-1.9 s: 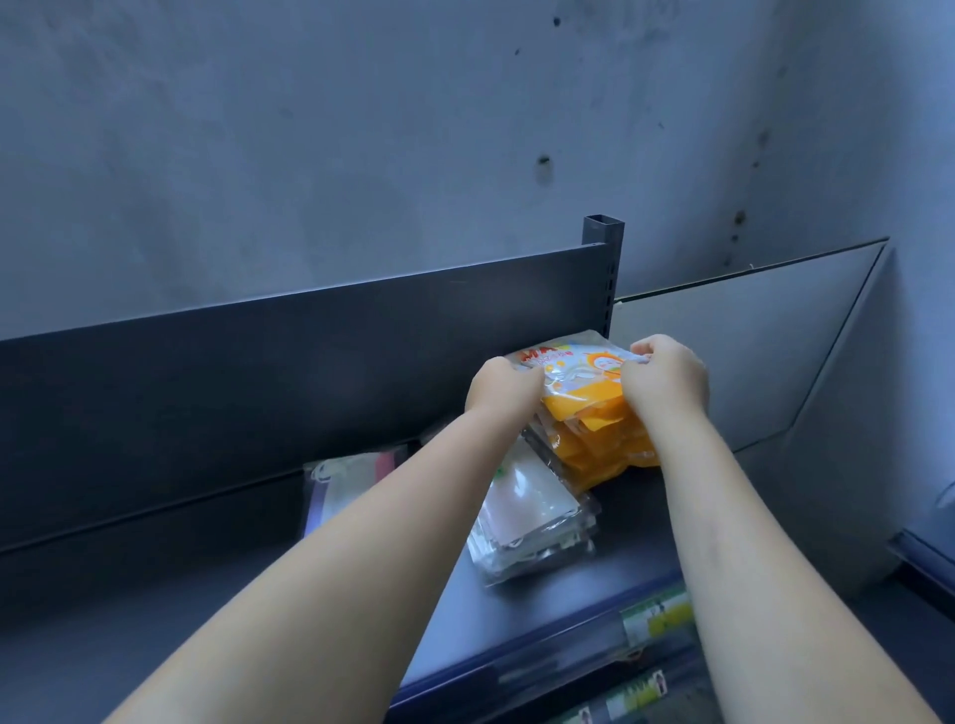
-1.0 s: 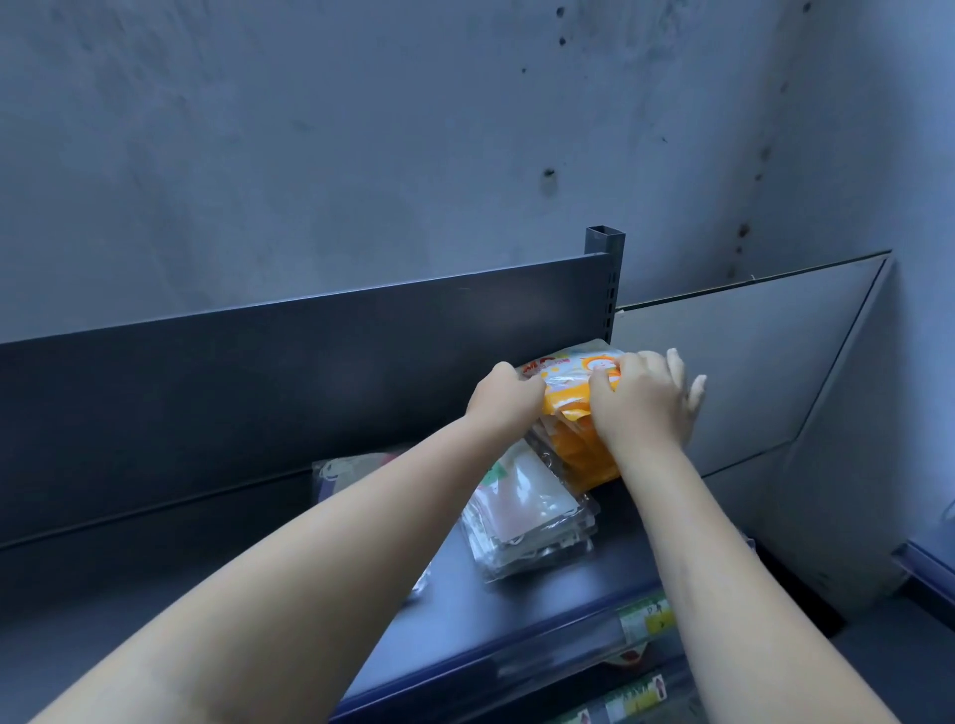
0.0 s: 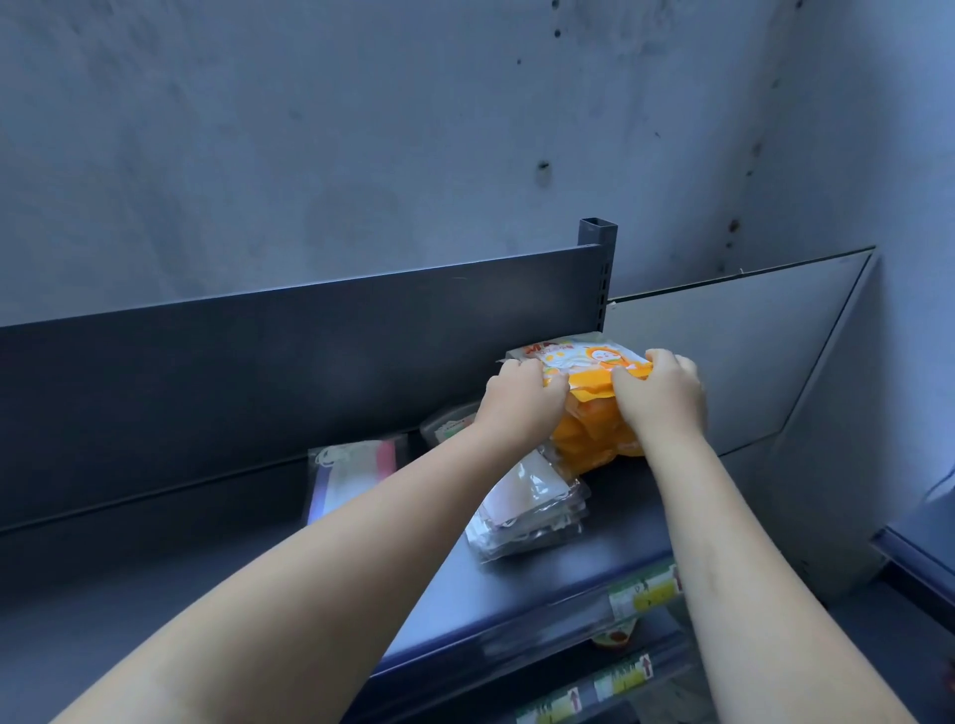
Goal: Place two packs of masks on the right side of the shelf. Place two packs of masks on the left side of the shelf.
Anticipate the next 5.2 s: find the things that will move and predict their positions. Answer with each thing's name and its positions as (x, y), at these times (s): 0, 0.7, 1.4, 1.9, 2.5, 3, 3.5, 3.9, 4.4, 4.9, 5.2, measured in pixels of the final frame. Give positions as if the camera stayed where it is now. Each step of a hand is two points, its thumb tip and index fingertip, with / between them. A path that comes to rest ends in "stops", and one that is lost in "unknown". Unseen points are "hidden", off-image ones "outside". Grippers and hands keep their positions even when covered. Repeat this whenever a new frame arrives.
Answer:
pink and purple mask pack: hidden hidden outside outside outside outside outside outside outside (75, 503) (211, 507)
blue and pink mask pack: hidden hidden hidden outside outside outside outside outside outside (272, 413) (394, 384)
left hand: (557, 370)/(535, 392) (578, 392)/(547, 370) (374, 381)/(330, 362) (80, 457)/(50, 425) outside outside outside outside outside (26, 528)/(19, 474) (169, 523)/(168, 482)
right hand: (626, 369)/(649, 355) (629, 359)/(642, 343) (450, 367)/(469, 340) (170, 433)/(210, 394) outside outside outside outside outside (283, 448)/(285, 413) (407, 415)/(410, 382)

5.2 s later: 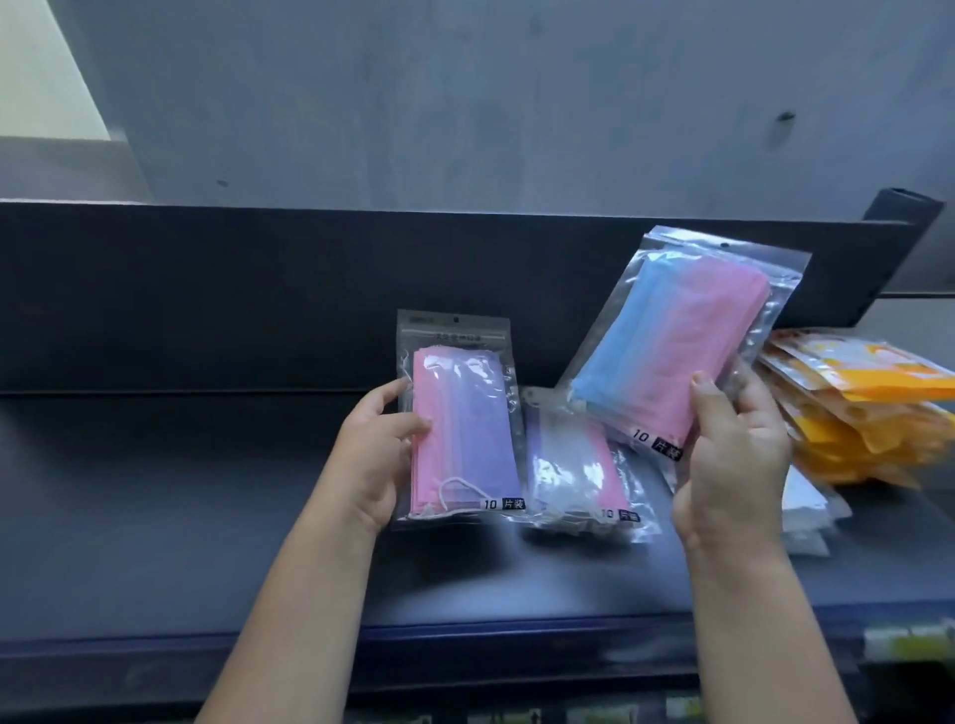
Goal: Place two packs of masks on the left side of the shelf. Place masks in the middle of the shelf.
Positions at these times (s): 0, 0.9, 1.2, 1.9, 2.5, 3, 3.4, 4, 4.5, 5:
pink and purple mask pack: (463, 422) (539, 452) hidden hidden hidden hidden hidden hidden hidden hidden
blue and pink mask pack: (679, 343) (613, 405) (574, 443) (511, 455) (503, 444) (491, 446) (485, 444) stops
pile of purple, white and pink mask packs: (579, 469) (579, 469) (595, 529) (522, 539) (506, 530) (489, 528) (488, 526) (464, 525) stops
pile of white mask packs with green labels: (803, 505) (803, 505) (803, 505) (803, 505) (803, 505) (803, 505) (803, 505) (749, 461) (736, 467) (678, 463)
left hand: (423, 427)/(420, 388) (527, 414)/(511, 413) (540, 433)/(558, 441) (474, 455)/(496, 432) (467, 427)/(462, 415) (458, 427)/(457, 415) (455, 403)/(430, 369) (644, 428)/(598, 433) (694, 424)/(678, 428) (626, 462)/(630, 426)
right hand: (697, 380)/(704, 345) (648, 425)/(632, 401) (621, 449)/(603, 418) (551, 476)/(542, 449) (537, 423)/(562, 398) (528, 412)/(546, 393) (530, 401)/(548, 366) (714, 426)/(726, 435) (707, 445)/(726, 424) (688, 436)/(697, 405)

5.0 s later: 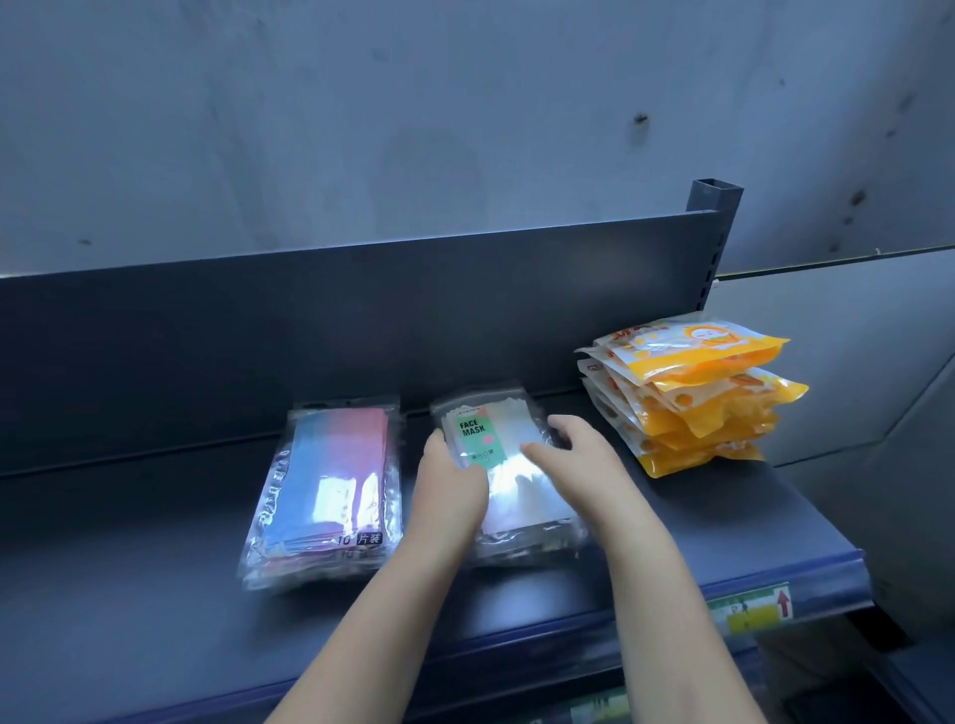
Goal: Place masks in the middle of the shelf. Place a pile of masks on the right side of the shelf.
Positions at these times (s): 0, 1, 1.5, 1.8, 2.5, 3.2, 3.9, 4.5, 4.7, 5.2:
stack of orange mask packs: (694, 391) (694, 391) (694, 391) (694, 391) (694, 391) (694, 391) (680, 393) (631, 404) stops
left hand: (470, 478)/(477, 441) (503, 468)/(458, 415) (501, 556)/(517, 453) (530, 508)/(485, 426) (497, 468)/(470, 435) (508, 422)/(472, 408) (655, 330)/(614, 359) (622, 364)/(618, 376) (623, 363)/(607, 378) (627, 368)/(598, 376)
right hand: (528, 443)/(548, 409) (521, 441)/(541, 406) (526, 437)/(541, 415) (525, 441)/(535, 422) (524, 443)/(544, 398) (551, 394)/(553, 354) (776, 308)/(743, 333) (710, 362)/(678, 360) (712, 340)/(673, 358) (706, 348)/(659, 364)

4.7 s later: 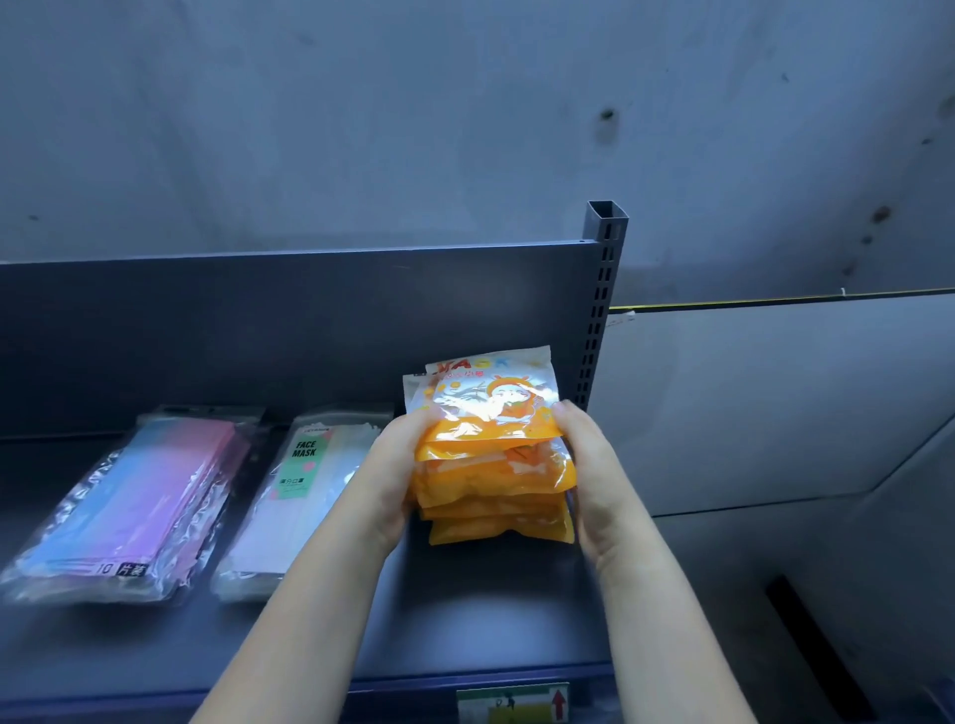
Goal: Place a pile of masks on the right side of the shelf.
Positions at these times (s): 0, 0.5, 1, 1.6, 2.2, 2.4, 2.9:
left hand: (447, 410)/(456, 418) (446, 416)/(447, 415) (427, 392)/(432, 399) (422, 417)/(420, 372) (410, 381)/(445, 393) (423, 412)/(434, 390) (429, 405)/(450, 414)
right hand: (545, 396)/(534, 403) (554, 400)/(509, 409) (543, 408)/(515, 390) (530, 397)/(527, 366) (538, 392)/(537, 362) (527, 397)/(536, 360) (545, 403)/(502, 408)

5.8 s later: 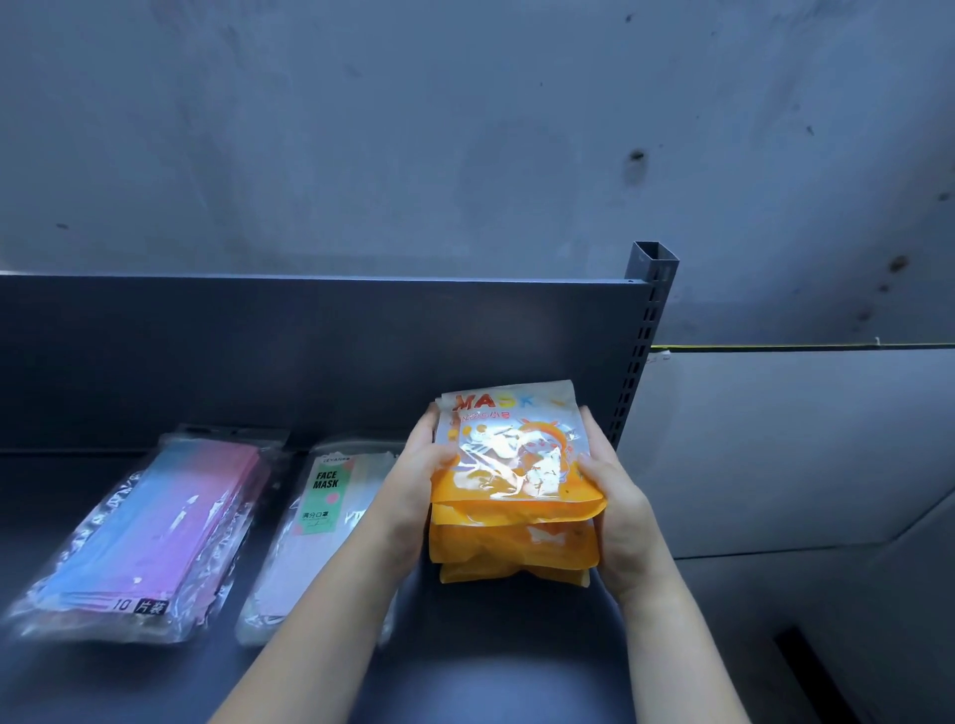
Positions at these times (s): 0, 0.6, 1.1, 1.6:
left hand: (461, 448)/(446, 406) (464, 437)/(472, 448) stops
right hand: (574, 444)/(573, 411) (596, 437)/(536, 446) (607, 435)/(538, 448) (615, 437)/(549, 445)

